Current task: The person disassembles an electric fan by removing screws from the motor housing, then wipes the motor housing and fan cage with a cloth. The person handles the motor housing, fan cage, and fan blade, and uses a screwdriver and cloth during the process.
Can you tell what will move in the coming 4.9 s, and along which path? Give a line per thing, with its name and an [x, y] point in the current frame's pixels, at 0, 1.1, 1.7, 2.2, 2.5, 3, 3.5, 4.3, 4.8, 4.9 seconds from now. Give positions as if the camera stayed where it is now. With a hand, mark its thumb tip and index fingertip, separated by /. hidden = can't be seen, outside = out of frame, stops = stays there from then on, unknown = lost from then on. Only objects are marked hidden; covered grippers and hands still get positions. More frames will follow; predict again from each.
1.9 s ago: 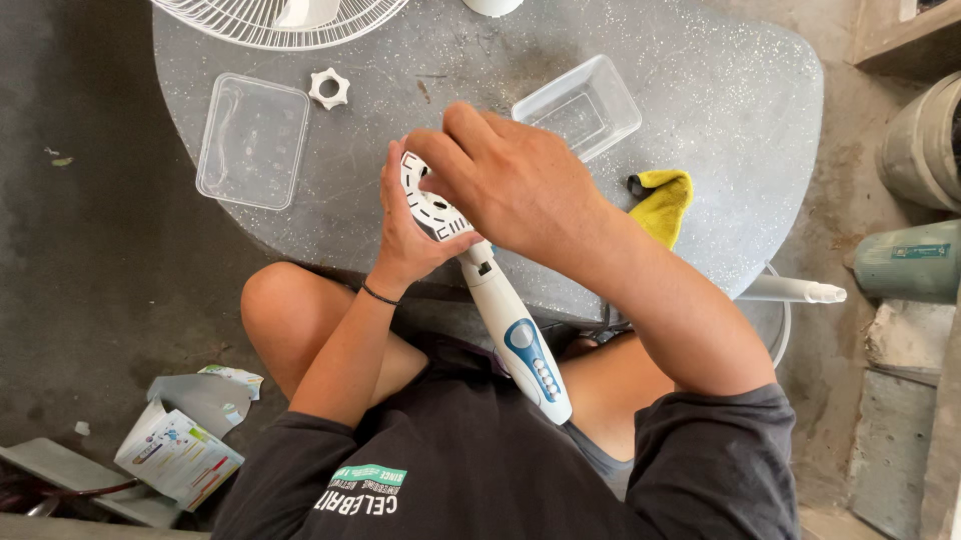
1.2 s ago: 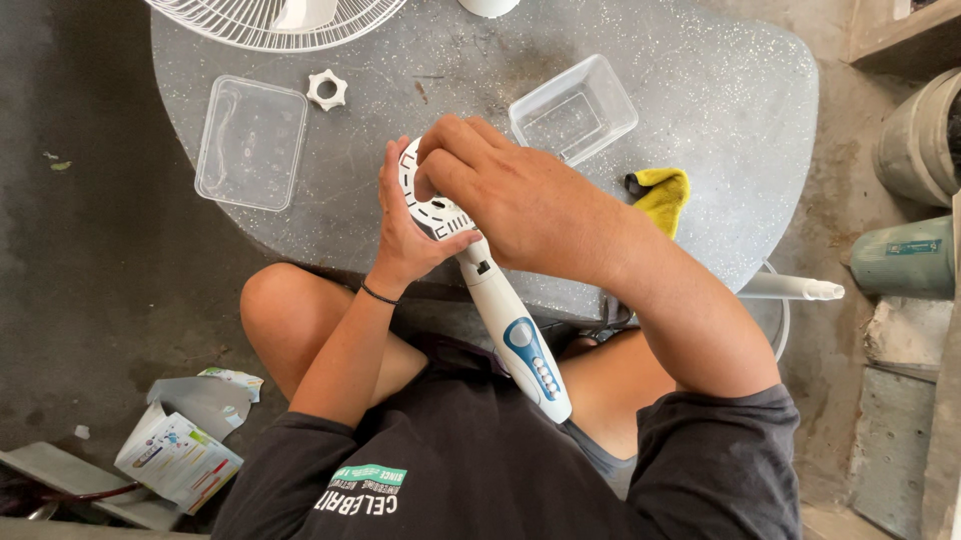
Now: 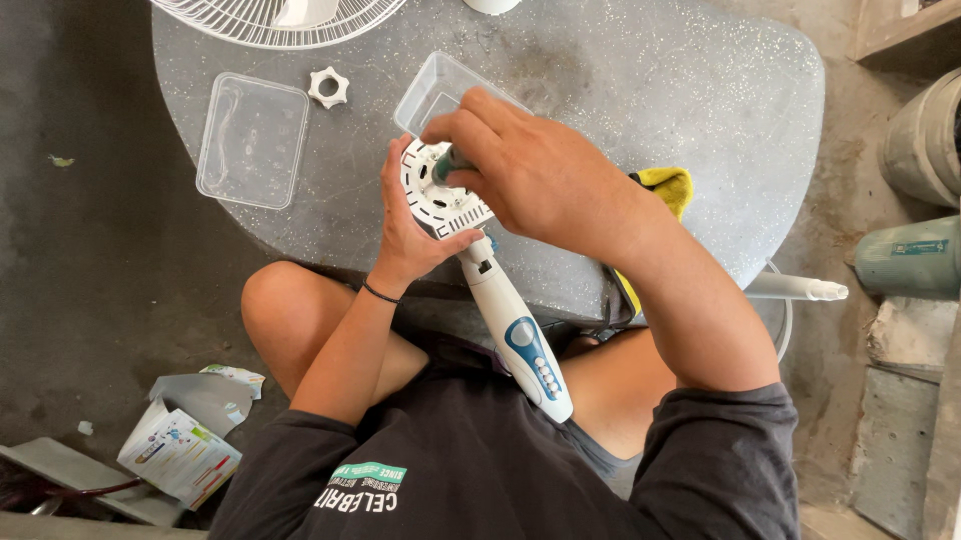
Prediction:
green and gray screwdriver: [447, 165] hidden [439, 175] [437, 174] [440, 175] [444, 174] [442, 176] [560, 92] [532, 96] [534, 95]
left hand: [481, 236]/[394, 140] [480, 238]/[395, 143] [480, 233]/[391, 141] [477, 232]/[385, 138] [478, 230]/[389, 139] [477, 229]/[394, 140] [482, 226]/[396, 138] [461, 215]/[404, 143] [435, 212]/[405, 139] [423, 207]/[408, 140]
right hand: [448, 188]/[435, 141] [437, 177]/[441, 143] [442, 190]/[451, 151] [441, 192]/[443, 153] [441, 193]/[449, 155] [443, 193]/[454, 155] [441, 193]/[451, 155] [565, 90]/[617, 37] [522, 101]/[552, 64] [525, 98]/[557, 63]

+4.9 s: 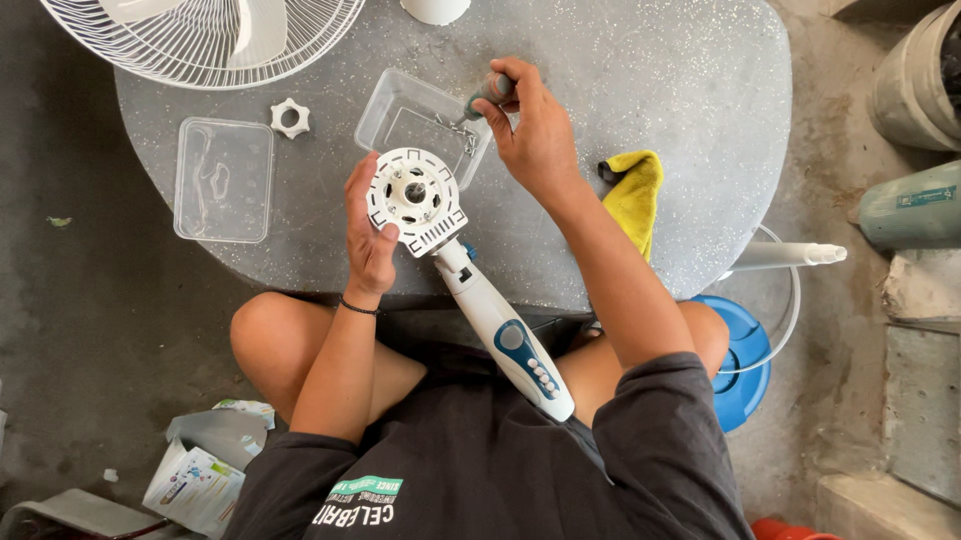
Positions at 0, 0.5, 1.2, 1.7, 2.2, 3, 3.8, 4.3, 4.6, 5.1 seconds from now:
green and gray screwdriver: [483, 99] [493, 90] [515, 93] [518, 95] [529, 103] [515, 117] [559, 244] [596, 277] [605, 293] [588, 289]
small metal screw: hidden [441, 119] [437, 115] [429, 108] [422, 117] [407, 134] hidden hidden hidden hidden
left hand: [391, 224]/[368, 161] [383, 222]/[375, 165] [378, 129]/[380, 110] [432, 123]/[437, 101] [425, 127]/[428, 112] [413, 149]/[425, 136] [422, 222]/[429, 204] [436, 215]/[441, 204] [440, 231]/[441, 217] [439, 238]/[436, 230]
right hand: [476, 103]/[500, 64] [502, 82]/[529, 41] [566, 71]/[578, 60] [576, 81]/[577, 77] [588, 92]/[587, 88] [598, 101]/[595, 83] [581, 267]/[641, 240] [629, 287]/[681, 267] [657, 300]/[707, 267] [637, 296]/[682, 256]

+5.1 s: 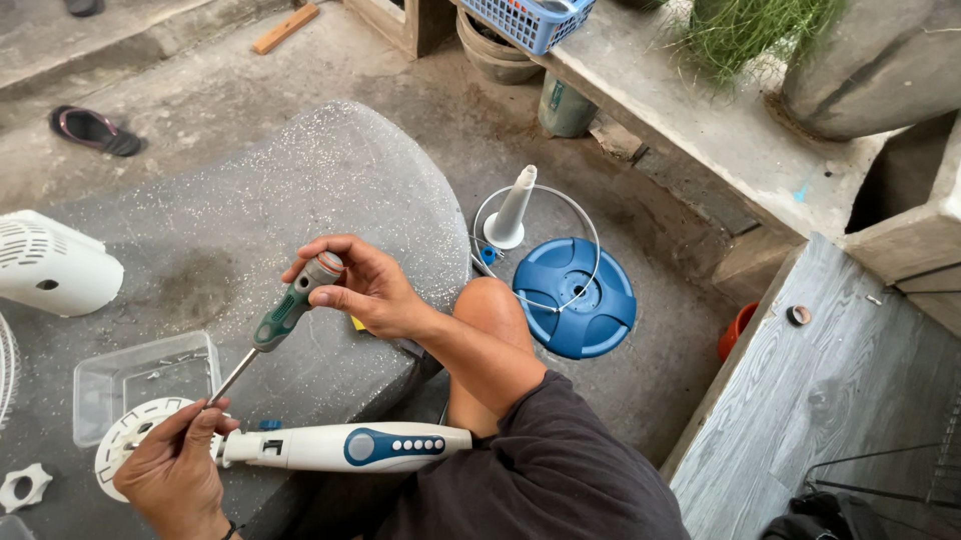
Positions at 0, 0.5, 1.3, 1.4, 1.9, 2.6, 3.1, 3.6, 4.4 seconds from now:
white fan motor assembly with control column: [281, 447] [281, 447] [315, 449] [318, 451] [323, 450] stops
green and gray screwdriver: [275, 327] [270, 335] [271, 323] [257, 334] [217, 372] [152, 409] [137, 418] hidden hidden
small metal screw: hidden hidden [204, 392] [200, 401] [176, 429] hidden hidden hidden hidden
left hand: [212, 407]/[206, 405] [201, 423]/[189, 420] [245, 464]/[115, 462] [270, 468]/[132, 459] [285, 467]/[141, 458] [283, 462]/[143, 458] [278, 459]/[141, 455] [279, 454]/[149, 449] [281, 454]/[149, 452]
right hand: [316, 299]/[302, 255] [310, 303]/[291, 266] [298, 295]/[292, 261] [282, 311]/[271, 275] [242, 361]/[212, 325] [132, 426]/[126, 402] [162, 403]/[106, 429] [176, 403]/[134, 396] [146, 396]/[95, 403]

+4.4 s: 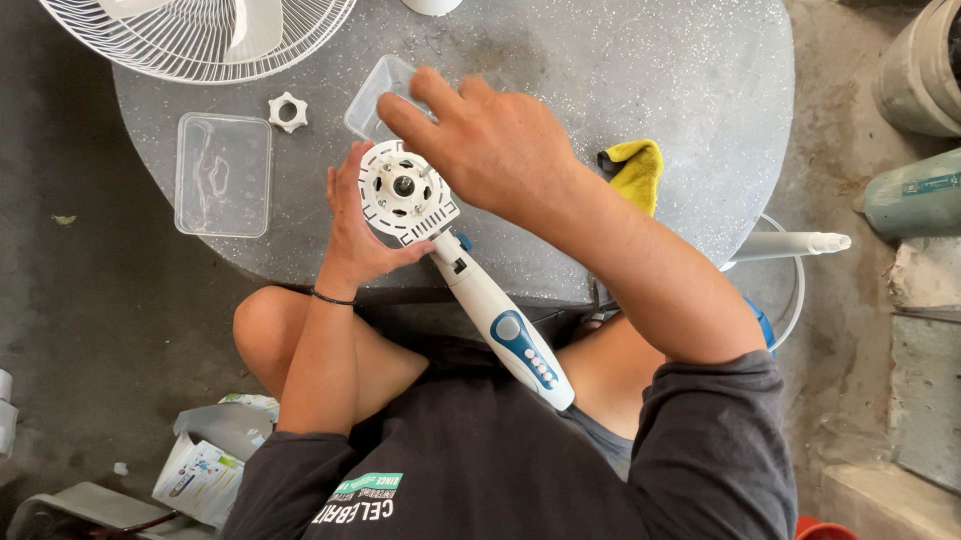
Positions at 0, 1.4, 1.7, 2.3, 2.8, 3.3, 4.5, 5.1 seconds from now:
green and gray screwdriver: hidden [436, 148] [439, 155] [433, 151] [424, 155] [432, 153] [447, 166] [605, 152]
left hand: [432, 246]/[360, 149] [431, 245]/[359, 148] [430, 245]/[359, 149] [430, 245]/[358, 149] [429, 245]/[358, 150] [430, 245]/[359, 147] [427, 245]/[353, 150] [477, 259]/[431, 226]
right hand: [429, 132]/[397, 101] [426, 157]/[437, 121] [438, 154]/[445, 124] [424, 164]/[437, 129] [425, 162]/[387, 120] [437, 169]/[427, 138] [459, 195]/[445, 150] [603, 182]/[618, 189]

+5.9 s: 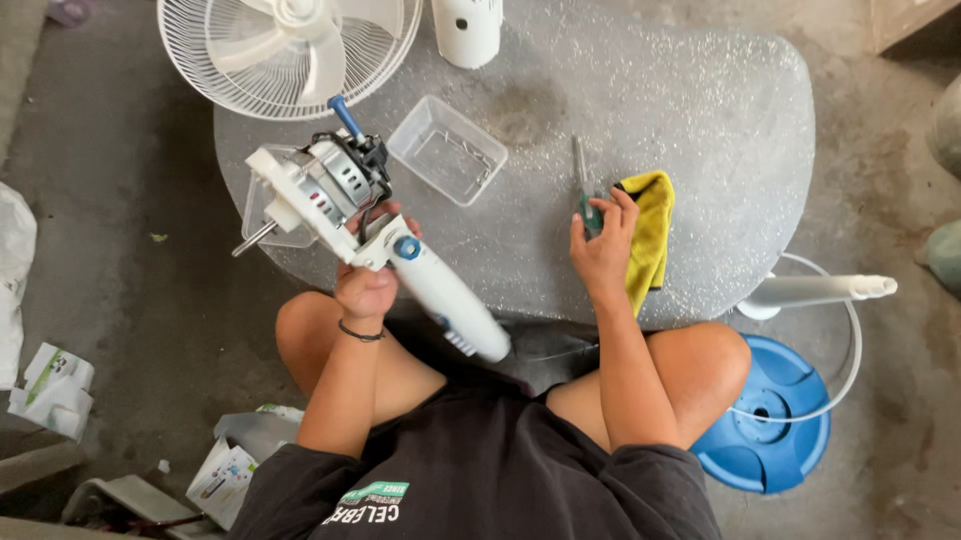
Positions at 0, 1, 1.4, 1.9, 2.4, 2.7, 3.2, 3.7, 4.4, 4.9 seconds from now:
white fan motor assembly with control column: [383, 240] [243, 106] [256, 87] [271, 51] [309, 102] [331, 141] [366, 201] [360, 216] [365, 227] [373, 224]
green and gray screwdriver: [586, 198] [553, 175] stops
white vented motor cover: [467, 27] [467, 27] [467, 27] outside [596, 30] [573, 127] [626, 174] [573, 168] [547, 164] [544, 132]
left hand: [376, 280]/[378, 213] [255, 122]/[216, 84] [296, 130]/[262, 78] [308, 75]/[292, 47] [314, 99]/[223, 35] [337, 113]/[253, 79] [353, 159]/[315, 167] [340, 174]/[329, 181] [333, 182]/[325, 201] [344, 191]/[313, 191]
right hand: [576, 216]/[594, 201] [355, 194]/[347, 129] outside outside [712, 19]/outside [679, 104]/[614, 49] [688, 150]/[635, 119] [648, 149]/[575, 129] [664, 139]/[603, 114] [640, 141]/[583, 113]

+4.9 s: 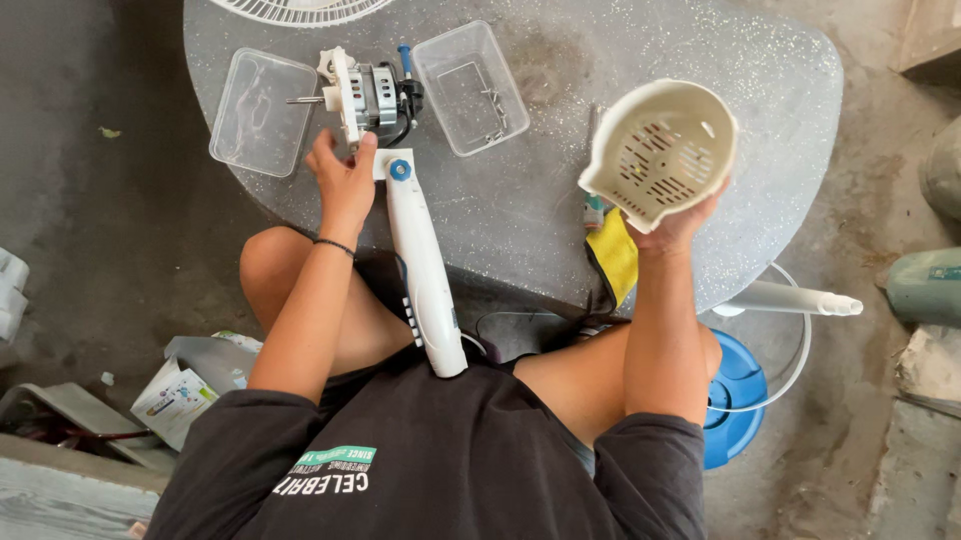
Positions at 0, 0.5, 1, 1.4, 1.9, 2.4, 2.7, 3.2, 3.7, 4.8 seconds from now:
white fan motor assembly with control column: [401, 187] [458, 189] stops
white vented motor cover: [662, 152] [567, 177] [561, 199] [577, 202] [627, 185] [544, 86] [606, 98] [604, 90] [586, 21] [649, 21]
yellow cloth: [613, 256] [613, 256] [658, 225] [611, 168] [607, 267] [645, 194] [628, 115] [661, 97] [722, 64] [649, 8]
left hand: [371, 140]/[332, 130] [556, 252]/[552, 117] [550, 215]/[527, 140] [564, 239]/[578, 140] [558, 176]/[634, 153] [531, 117]/[508, 32] [554, 121]/[572, 49] [556, 119]/[580, 33] [534, 87]/outside [526, 1]/outside
right hand: [731, 170]/[668, 118] [593, 165]/[566, 146] [681, 205]/[696, 211] [617, 252]/[633, 235] [564, 215]/[549, 187] [677, 208]/[676, 164] [536, 99]/[543, 68] [547, 122]/[549, 95] [675, 76]/[688, 54] [576, 61]/[594, 22]

